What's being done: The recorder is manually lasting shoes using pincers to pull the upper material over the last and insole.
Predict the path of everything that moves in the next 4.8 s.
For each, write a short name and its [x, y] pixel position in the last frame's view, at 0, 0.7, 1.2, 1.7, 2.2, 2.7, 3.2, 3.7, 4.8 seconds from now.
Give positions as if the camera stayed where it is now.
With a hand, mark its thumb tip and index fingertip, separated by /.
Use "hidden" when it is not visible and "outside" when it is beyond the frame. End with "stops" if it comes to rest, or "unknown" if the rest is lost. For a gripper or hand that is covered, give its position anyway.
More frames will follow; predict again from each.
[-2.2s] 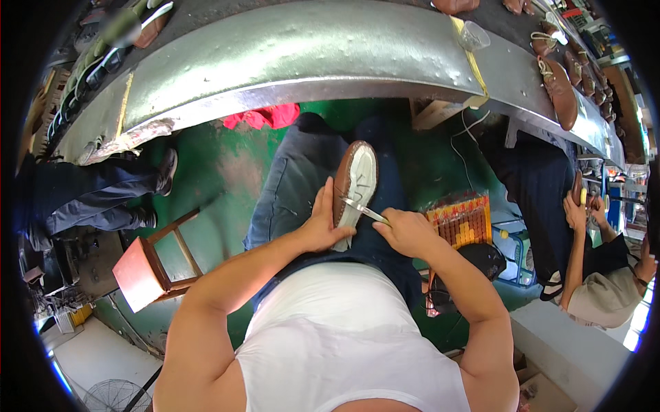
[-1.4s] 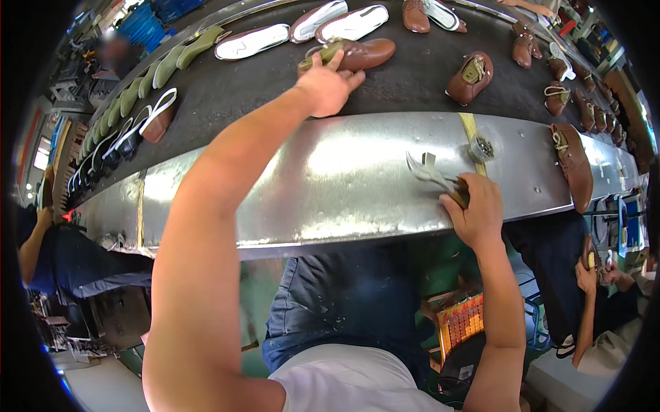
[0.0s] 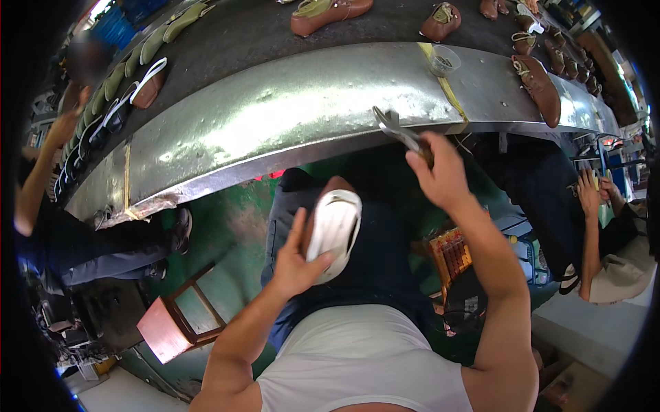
metal lasting pincers: [402, 135] [369, 232] [361, 232] [354, 229] [345, 208] [368, 205] [380, 254] [368, 249] [378, 223]
brown leather shoe on last: [332, 229] [340, 240] [328, 245] [324, 244] [332, 243] [341, 237] [354, 236] [354, 239] [354, 228]
left hand: [331, 255]/[299, 209] [340, 212]/[329, 177] [325, 217]/[322, 190] [318, 216]/[320, 195] [329, 213]/[329, 189] [332, 251]/[319, 215] [350, 265]/[330, 228] [343, 252]/[336, 227] [351, 246]/[356, 220]
right hand: [410, 153]/[423, 140] [372, 261]/[367, 260] [366, 259]/[361, 259] [363, 245]/[367, 239] [354, 232]/[360, 230] [362, 236]/[366, 225] [396, 265]/[400, 256] [397, 260]/[395, 255] [374, 231]/[385, 228]

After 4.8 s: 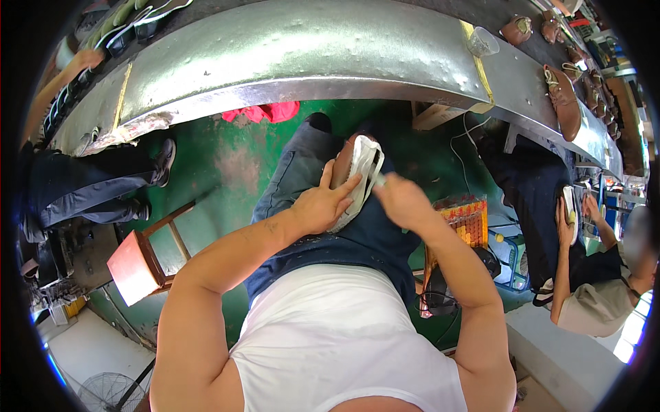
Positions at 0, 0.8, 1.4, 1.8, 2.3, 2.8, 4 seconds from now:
metal lasting pincers: [379, 181] [405, 189] [367, 207] [352, 202] [366, 208] [365, 182] [371, 198]
brown leather shoe on last: [355, 180] [340, 166] [349, 197] [337, 192] [346, 194] [343, 198] [350, 193]
left hand: [346, 201]/[356, 175] [355, 143]/[344, 123] [335, 202]/[336, 197] [323, 174]/[337, 163] [340, 181]/[341, 165] [350, 188]/[346, 179] [344, 217]/[326, 183]
right hand: [375, 188]/[385, 188] [396, 211]/[393, 198] [377, 225]/[382, 214] [354, 217]/[363, 214] [360, 222]/[362, 233] [369, 198]/[382, 203] [367, 215]/[379, 218]

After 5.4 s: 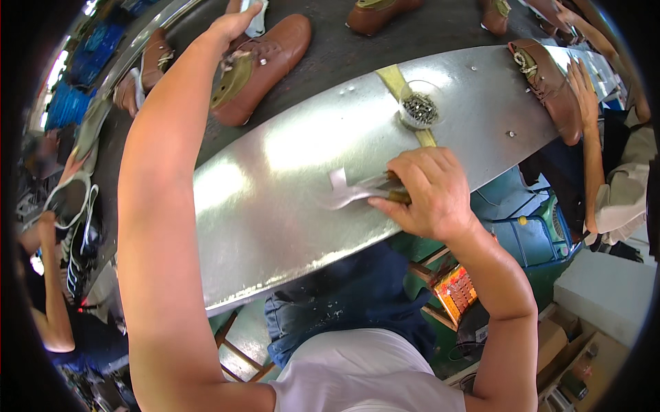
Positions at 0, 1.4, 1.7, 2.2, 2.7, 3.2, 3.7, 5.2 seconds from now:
metal lasting pincers: [366, 190] [353, 293] [351, 289] [345, 274] [350, 275] [360, 244] [360, 288] [351, 246]
brown leather shoe on last: [251, 16] [324, 293] [325, 292] [323, 288] [328, 293] [337, 276] [350, 265] [341, 270]
left hand: [261, 4]/[251, 24] [303, 272]/[299, 242] [310, 272]/[305, 244] [308, 263]/[306, 241] [310, 283]/[312, 243] [328, 303]/[332, 263] [348, 300]/[328, 266] [344, 288]/[337, 259]
right hand: [384, 198]/[396, 170] [354, 312]/[350, 306] [348, 305]/[348, 305] [355, 290]/[365, 284] [344, 296]/[360, 284] [363, 272]/[366, 262] [380, 294]/[370, 277] [355, 258]/[369, 248]

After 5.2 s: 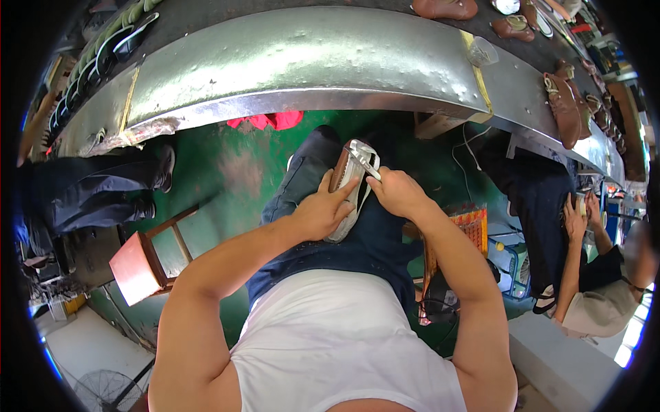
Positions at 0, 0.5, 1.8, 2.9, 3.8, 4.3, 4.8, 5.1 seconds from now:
metal lasting pincers: [369, 168] [393, 186] [370, 199] [386, 194] [375, 240] [394, 198] [405, 214] [392, 199]
brown leather shoe on last: [351, 188] [345, 186] [349, 202] [343, 203] [359, 200] [358, 197] [334, 159] [301, 130]
left hand: [347, 207]/[350, 177] [333, 223]/[324, 176] [334, 178]/[349, 180] [357, 186]/[351, 178] [361, 212]/[344, 175] [360, 224]/[337, 184] [287, 153]/[335, 151] [266, 118]/[319, 126]
right hand: [370, 178]/[382, 178] [388, 194]/[388, 208] [379, 215]/[391, 213] [387, 212]/[396, 221] [384, 255]/[398, 251] [396, 215]/[397, 216] [399, 225]/[401, 225] [396, 221]/[397, 203]

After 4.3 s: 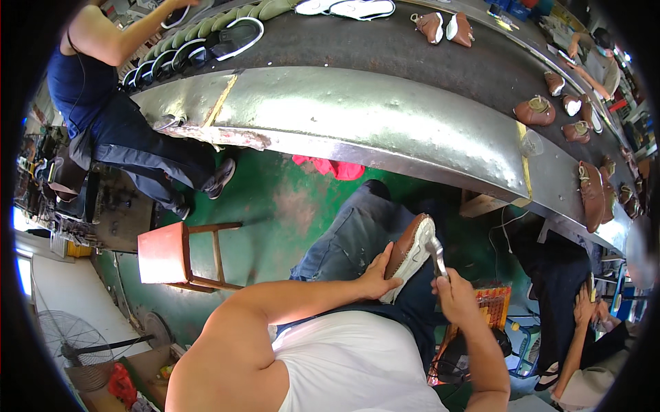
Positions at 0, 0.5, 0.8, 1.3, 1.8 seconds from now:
metal lasting pincers: [439, 263] [442, 281] [439, 263] [420, 239] [356, 156]
brown leather shoe on last: [406, 257] [405, 218] [381, 187] [383, 186] [310, 96]
left hand: [402, 281]/[390, 242] [371, 202]/[406, 212] [357, 168]/[394, 188] [367, 175]/[385, 180] [314, 89]/[283, 95]
right hand: [439, 277]/[438, 279] [435, 289]/[436, 290] [438, 282]/[441, 267] [437, 263]/[445, 236] [358, 173]/[374, 179]

